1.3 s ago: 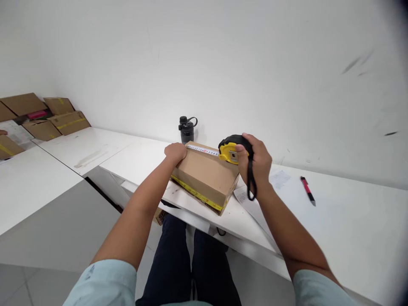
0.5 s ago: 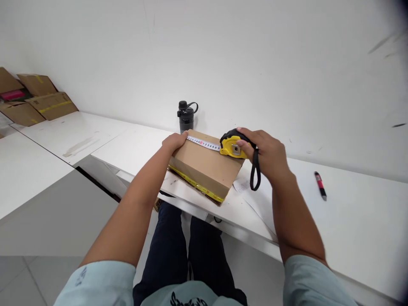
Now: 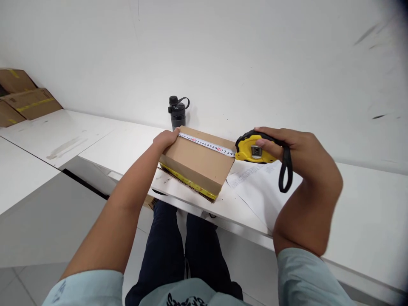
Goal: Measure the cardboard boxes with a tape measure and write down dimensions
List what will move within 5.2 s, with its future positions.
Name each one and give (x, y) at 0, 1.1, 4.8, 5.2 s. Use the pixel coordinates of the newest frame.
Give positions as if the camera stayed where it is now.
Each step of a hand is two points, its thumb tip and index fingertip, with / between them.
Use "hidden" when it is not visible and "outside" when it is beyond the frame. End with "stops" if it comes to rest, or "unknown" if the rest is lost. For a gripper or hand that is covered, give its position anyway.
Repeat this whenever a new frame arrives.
cardboard box with yellow tape: (198, 163) (198, 163) (206, 219) (204, 180)
yellow and black tape measure: (255, 148) (260, 157) (271, 159) (287, 155)
left hand: (179, 127)/(173, 139) (180, 127)/(174, 139) (213, 219)/(216, 178) (206, 166)/(206, 144)
right hand: (258, 142)/(253, 134) (262, 152)/(260, 143) (280, 142)/(276, 141) (293, 135)/(293, 132)

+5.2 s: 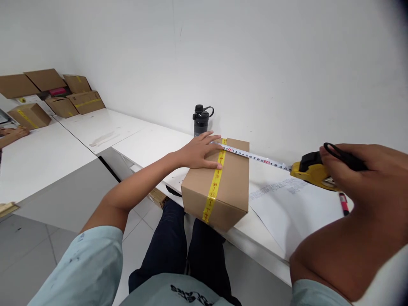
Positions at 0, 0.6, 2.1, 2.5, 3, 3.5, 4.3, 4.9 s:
cardboard box with yellow tape: (218, 183) (214, 170) (214, 168) (215, 168) (212, 168) (215, 163) stops
yellow and black tape measure: (315, 172) (316, 170) (267, 148) (267, 146) (262, 144) (275, 142) stops
red and black pen: (344, 204) (344, 204) (344, 204) (344, 204) (344, 204) (344, 204) (312, 183) (320, 193)
white sheet of paper with handwriting: (293, 211) (293, 211) (293, 211) (293, 211) (293, 211) (293, 211) (297, 219) (294, 222)
left hand: (222, 169)/(225, 149) (223, 150)/(212, 130) (224, 146)/(213, 130) (224, 147)/(213, 130) (224, 146)/(213, 130) (225, 143)/(215, 128) stops
right hand: (324, 151)/(325, 148) (327, 147)/(324, 151) (280, 134)/(276, 136) (275, 142)/(275, 127) (268, 139)/(262, 141) outside (320, 196)/(320, 185) unknown

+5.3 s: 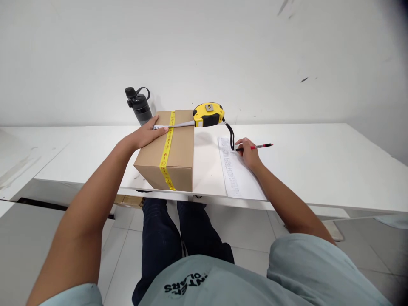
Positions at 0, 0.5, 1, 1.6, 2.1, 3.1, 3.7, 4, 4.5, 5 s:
cardboard box with yellow tape: (167, 151) (167, 151) (167, 151) (167, 151) (167, 151) (167, 151) (167, 151) (167, 151) (172, 159) (173, 160)
red and black pen: (254, 147) (248, 146) (249, 146) (250, 145) (250, 145) (249, 144) (251, 144) (251, 144) (252, 149) (243, 151)
right hand: (241, 138)/(235, 146) (233, 146)/(234, 154) stops

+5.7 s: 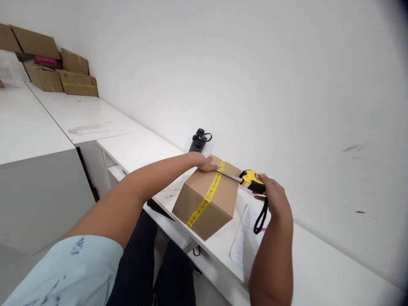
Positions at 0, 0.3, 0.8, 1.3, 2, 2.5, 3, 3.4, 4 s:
cardboard box with yellow tape: (207, 197) (208, 189) (208, 176) (207, 175) (206, 174) (206, 174) (205, 175) (206, 175) (210, 176)
yellow and black tape measure: (253, 181) (255, 176) (256, 170) (256, 171) (257, 171) (263, 168) (266, 170) (270, 169) (269, 170)
left hand: (222, 169)/(211, 157) (222, 159)/(212, 152) (224, 152)/(215, 147) (222, 150)/(213, 147) (220, 147)/(208, 138) (221, 146)/(214, 134) (220, 152)/(216, 146) (222, 155)/(219, 157) (224, 154)/(224, 153)
right hand: (260, 174)/(256, 179) (258, 171)/(260, 170) (270, 166)/(268, 167) (254, 164)/(272, 165) (253, 163)/(266, 158) (256, 163)/(269, 160) (260, 163)/(265, 161) stops

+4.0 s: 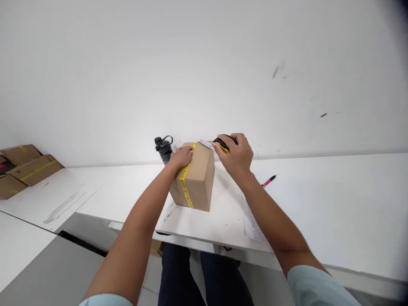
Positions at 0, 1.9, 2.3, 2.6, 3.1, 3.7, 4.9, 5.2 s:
cardboard box with yellow tape: (193, 177) (201, 175) stops
yellow and black tape measure: (224, 144) (220, 152) (215, 154) (217, 152) (216, 154) (220, 157) (218, 159) (223, 163)
left hand: (191, 150)/(193, 148) (195, 159)/(185, 153) (185, 152)/(180, 152) (203, 147)/(194, 142) (208, 149)/(208, 150) (208, 149)/(203, 149) (203, 142)/(196, 148) (203, 143)/(196, 146)
right hand: (215, 142)/(217, 137) (214, 146)/(216, 141) (211, 149)/(212, 144) (211, 150)/(209, 143) (212, 149)/(213, 142) (215, 151)/(213, 148) (216, 149)/(214, 149) (218, 155)/(216, 152)

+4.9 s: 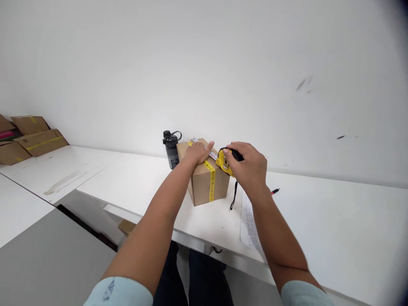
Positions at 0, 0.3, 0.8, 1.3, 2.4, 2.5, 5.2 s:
cardboard box with yellow tape: (205, 173) (205, 173) (206, 173) (206, 173) (206, 173) (206, 173) (196, 186)
yellow and black tape measure: (228, 161) (232, 165) (230, 166) (233, 166) (232, 169) (232, 170) (253, 168)
left hand: (213, 142)/(204, 146) (213, 142)/(204, 145) (213, 146)/(203, 148) (212, 147)/(204, 148) (213, 146)/(203, 148) (213, 146)/(203, 147) (175, 153)/(177, 163)
right hand: (228, 150)/(225, 150) (230, 156)/(227, 153) (228, 158)/(226, 155) (227, 162)/(228, 146) (227, 164)/(225, 154) (227, 164)/(225, 155) (248, 153)/(248, 153)

